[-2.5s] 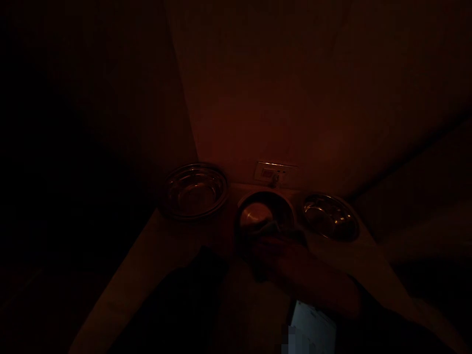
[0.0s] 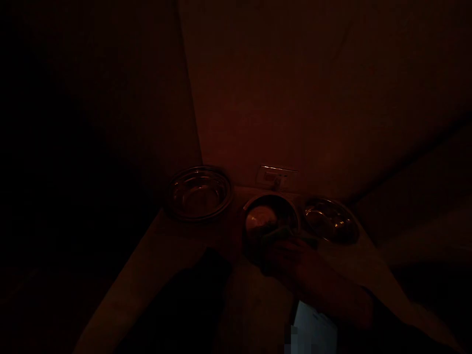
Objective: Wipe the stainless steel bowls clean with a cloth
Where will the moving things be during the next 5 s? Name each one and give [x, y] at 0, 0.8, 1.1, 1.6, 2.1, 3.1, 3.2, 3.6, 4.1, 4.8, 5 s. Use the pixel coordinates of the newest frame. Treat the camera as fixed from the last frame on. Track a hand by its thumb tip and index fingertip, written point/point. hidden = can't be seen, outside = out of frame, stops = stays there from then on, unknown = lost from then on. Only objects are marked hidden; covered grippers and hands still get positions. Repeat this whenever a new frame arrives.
dark green cloth: [277, 242] [257, 242] [278, 244] [274, 247] [275, 244] [259, 251] [258, 250] [279, 248] [267, 227] [272, 251] [268, 241]
right hand: [271, 269]/[258, 260] [251, 266]/[240, 240] [270, 274]/[260, 256] [267, 273]/[252, 256] [268, 271]/[253, 258] [251, 261]/[246, 243] [248, 264]/[244, 245] [273, 269]/[259, 255] [253, 236]/[246, 216] [262, 257]/[247, 245] [261, 255]/[248, 235]

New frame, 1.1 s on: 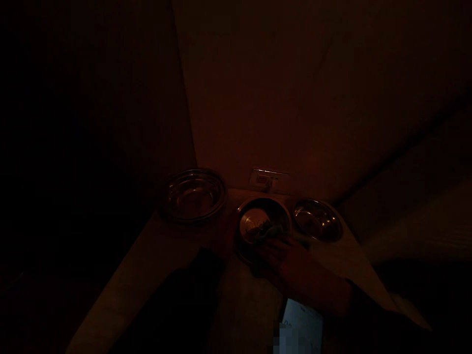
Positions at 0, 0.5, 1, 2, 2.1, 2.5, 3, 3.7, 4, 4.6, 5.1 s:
dark green cloth: [269, 243] [265, 245] [266, 243] [251, 249] [250, 248] [270, 246] [258, 227] [264, 249] [259, 240] [263, 237] [259, 233]
right hand: [261, 271]/[252, 255] [258, 270]/[245, 254] [259, 269]/[245, 256] [243, 259]/[238, 242] [241, 262]/[236, 245] [264, 266]/[251, 254] [245, 236]/[239, 216] [254, 255]/[240, 244] [253, 253]/[241, 235] [256, 250]/[244, 235] [249, 243]/[234, 229]

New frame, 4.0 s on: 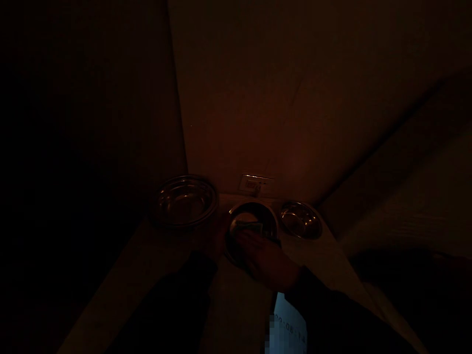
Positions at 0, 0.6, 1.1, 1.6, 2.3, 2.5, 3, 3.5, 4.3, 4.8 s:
dark green cloth: [250, 240] [253, 237] [250, 233] [249, 228] [262, 248] [240, 255] [268, 248] [257, 249] [258, 236] [245, 258]
right hand: [244, 253]/[233, 237] [247, 250]/[235, 236] [240, 244]/[226, 231] [243, 238]/[230, 221] [255, 264]/[244, 259] [236, 254]/[226, 239] [257, 268]/[246, 255] [249, 268]/[237, 254] [253, 241]/[246, 224] [241, 258]/[228, 244]

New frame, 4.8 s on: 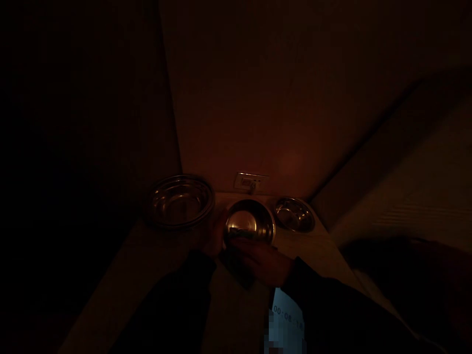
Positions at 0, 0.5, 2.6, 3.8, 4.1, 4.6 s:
dark green cloth: [243, 255] [256, 239] [241, 255] [259, 245] [261, 246] [243, 254]
right hand: [239, 255]/[226, 241] [250, 250]/[236, 234] [243, 263]/[232, 244] [257, 267]/[243, 250] [256, 263]/[243, 250] [240, 273]/[231, 250]

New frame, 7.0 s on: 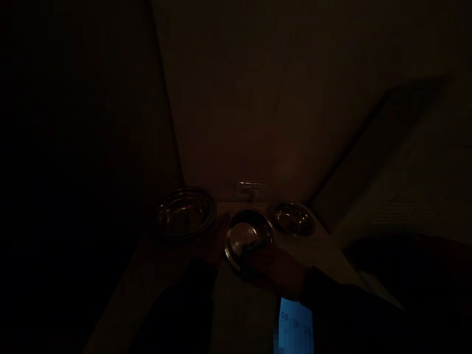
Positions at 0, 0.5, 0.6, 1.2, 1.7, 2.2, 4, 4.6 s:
dark green cloth: [257, 257] [238, 253] [248, 254] [238, 258] [259, 256] [238, 256] [236, 255] [245, 260]
right hand: [253, 281]/[242, 260] [234, 266]/[227, 244] [245, 272]/[236, 251] [230, 271]/[226, 244] [251, 281]/[242, 259] [231, 264]/[228, 242] [233, 271]/[227, 247] [245, 281]/[236, 257]

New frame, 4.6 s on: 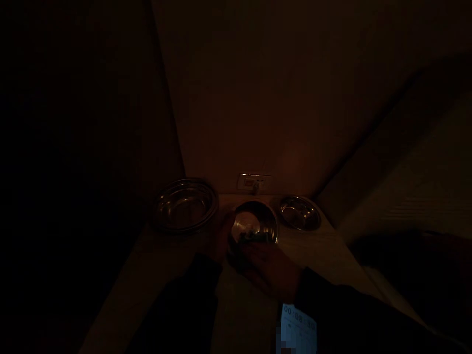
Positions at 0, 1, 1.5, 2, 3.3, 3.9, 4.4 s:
deep stainless steel bowl: [254, 231] [255, 235] [245, 225] [249, 225] hidden [246, 222] hidden
dark green cloth: [248, 253] [253, 258] [285, 226] [284, 231] [300, 221] [277, 215] [279, 219]
left hand: [233, 211]/[240, 210] [233, 213]/[241, 214] [216, 209]/[224, 205] [224, 210]/[231, 205] unknown
right hand: [247, 274]/[239, 250] [253, 265]/[242, 254] [286, 219]/[281, 206] [278, 234]/[273, 212] [317, 204]/[309, 191] [278, 220]/[272, 210] [275, 219]/[275, 213]

